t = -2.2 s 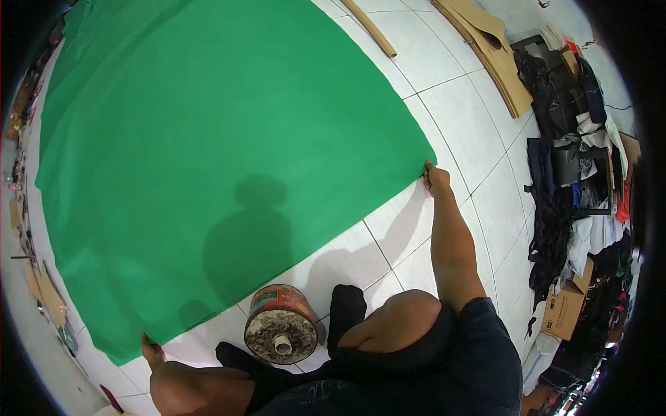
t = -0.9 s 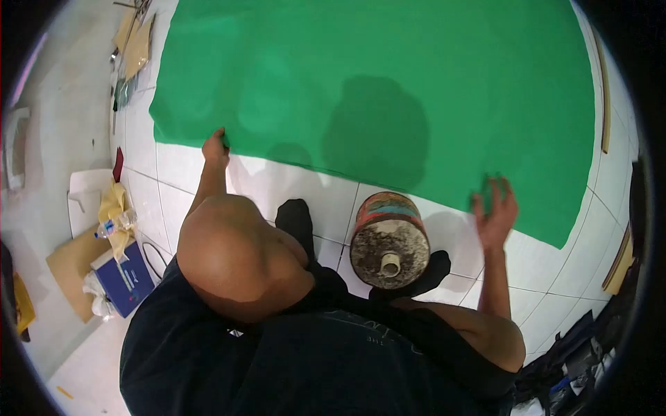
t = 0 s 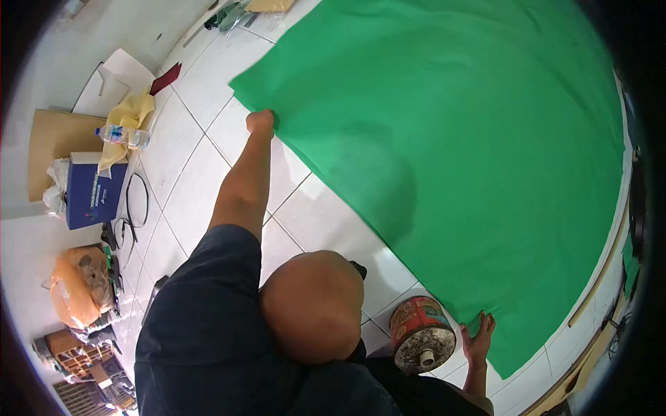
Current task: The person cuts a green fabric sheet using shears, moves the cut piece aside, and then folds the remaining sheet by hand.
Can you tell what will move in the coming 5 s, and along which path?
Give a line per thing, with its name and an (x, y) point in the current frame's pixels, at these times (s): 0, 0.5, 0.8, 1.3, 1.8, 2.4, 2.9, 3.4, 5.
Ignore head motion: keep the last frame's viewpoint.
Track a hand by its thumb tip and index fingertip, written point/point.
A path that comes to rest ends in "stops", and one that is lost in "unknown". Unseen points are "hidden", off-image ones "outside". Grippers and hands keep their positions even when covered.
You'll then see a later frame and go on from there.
large green fabric sheet: (468, 130) (456, 128) (482, 150) stops
rusty red tin can: (423, 335) (423, 335) (423, 335) (423, 335) (430, 344) (486, 298) stops
left hand: (269, 106)/(263, 111) (268, 109)/(262, 119) (294, 115)/(277, 107) (383, 235)/(397, 212) (379, 239)/(402, 213) (385, 241)/(410, 213) (532, 396)/(530, 369) unknown
right hand: (463, 328)/(485, 312) (465, 325)/(485, 312) (465, 325)/(485, 313) (459, 340)/(476, 328) (441, 368)/(454, 366) (500, 312)/(510, 314) outside/(486, 410) unknown

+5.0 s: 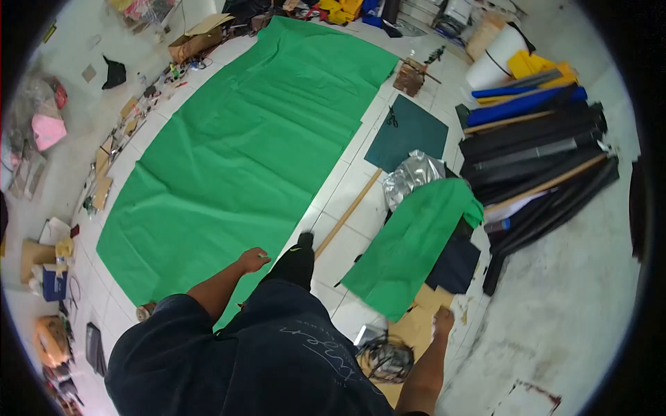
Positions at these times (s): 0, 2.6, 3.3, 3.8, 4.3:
large green fabric sheet: (245, 156) (303, 126) (304, 129) (305, 132) (322, 125)
left hand: (269, 261)/(263, 258) (317, 180)/(319, 189) (316, 180)/(319, 189) (318, 183)/(319, 192) (317, 190)/(318, 194)
right hand: (438, 309)/(434, 312) (368, 98)/(368, 98) (369, 93)/(367, 93) (373, 99)/(373, 101) (371, 101)/(372, 102)

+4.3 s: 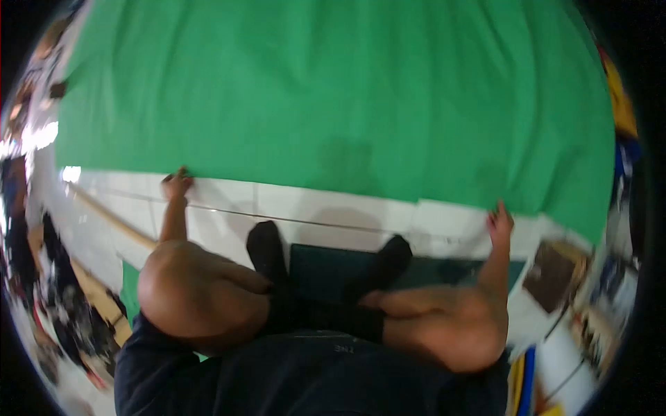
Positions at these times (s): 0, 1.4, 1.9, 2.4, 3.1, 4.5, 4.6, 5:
large green fabric sheet: (338, 83) (189, 21) stops
long cardboard tube: (112, 218) (112, 218) (131, 224) (112, 139) (146, 87) outside (153, 56) (189, 54)
left hand: (184, 166)/(182, 171) (161, 199)/(150, 203) (156, 230)/(159, 238) (162, 154)/(170, 159) (159, 149)/(143, 152) (187, 145)/(165, 144) unknown
right hand: (500, 203)/(497, 206) (462, 192)/(480, 178) (464, 159)/(471, 140) (191, 190)/(192, 163) (228, 101)/(224, 82) (324, 111)/(335, 83) (282, 117)/(278, 89) (272, 91)/(263, 68)

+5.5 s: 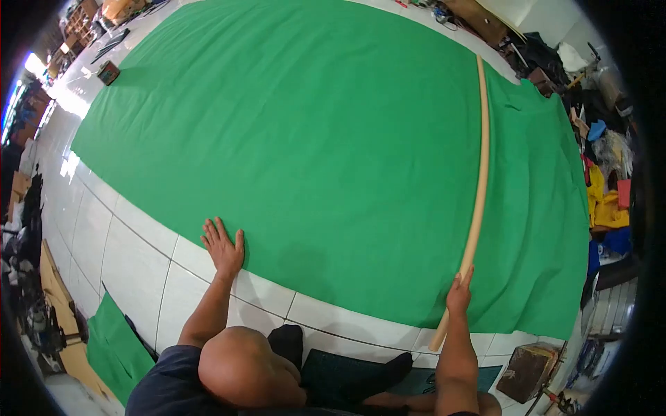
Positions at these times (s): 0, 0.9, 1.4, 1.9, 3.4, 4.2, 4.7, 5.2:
long cardboard tube: (482, 187) (178, 149) (286, 59) (195, 109) (490, 213) (283, 323) (304, 322) (304, 322)
black-handled shears: hidden hidden hidden hidden hidden (476, 371) (462, 379) (464, 379)
left hand: (239, 233)/(215, 219) (219, 204)/(195, 196) (218, 203)/(195, 196) (218, 203)/(195, 196) (224, 250)/(215, 241) (214, 286)/(203, 281) (338, 254)/(347, 231) (423, 332)/(433, 316)
right hand: (458, 276)/(473, 265) (270, 168)/(263, 152) (323, 95)/(328, 97) (240, 149)/(246, 131) (467, 280)/(474, 274) (393, 340)/(394, 327) (431, 380)/(435, 382) (436, 384)/(442, 390)

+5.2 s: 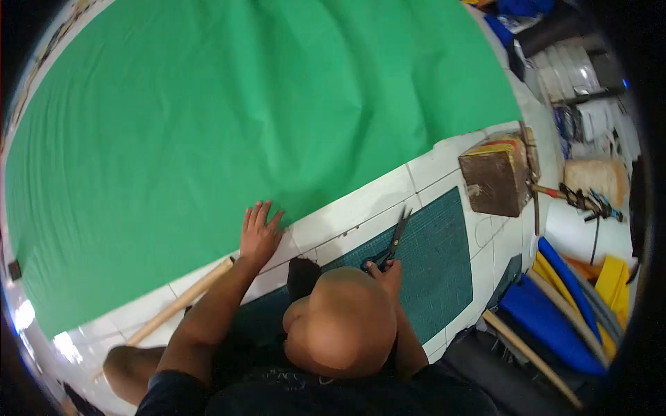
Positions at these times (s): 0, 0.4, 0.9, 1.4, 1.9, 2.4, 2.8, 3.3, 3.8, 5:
black-handled shears: (393, 245) (361, 255) (302, 261) (297, 254) (293, 253) (286, 234) (278, 218) (268, 202) (258, 186) (219, 104)
left hand: (284, 233)/(279, 211) (278, 231)/(277, 221) (278, 232)/(276, 227) (279, 230)/(278, 224) (279, 230)/(278, 227) (279, 231)/(279, 228) (278, 230)/(278, 227) (278, 246)/(276, 232) (279, 258)/(277, 231) (285, 250)/(284, 220)
right hand: (372, 264)/(388, 265) (374, 281)/(377, 273) (314, 307)/(312, 299) (308, 281)/(310, 284) (302, 274)/(308, 281) (295, 261)/(302, 266) (287, 244)/(298, 251) (277, 227)/(286, 231) (267, 211)/(282, 223) (230, 136)/(248, 152)

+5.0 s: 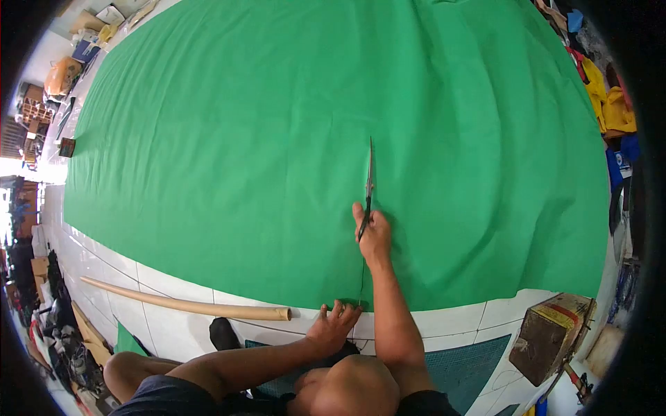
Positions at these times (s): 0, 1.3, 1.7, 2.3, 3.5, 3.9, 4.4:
black-handled shears: (369, 189) (370, 83) (370, 81) (368, 54) (361, 0) outside outside
left hand: (343, 332)/(359, 308) (348, 330)/(358, 308) (366, 151)/(348, 117) unknown
right hand: (355, 207)/(363, 229) (359, 84)/(366, 111) (360, 81)/(367, 103) (360, 55)/(366, 76) (353, 1)/(360, 15) outside/(360, 14) outside/(356, 6)

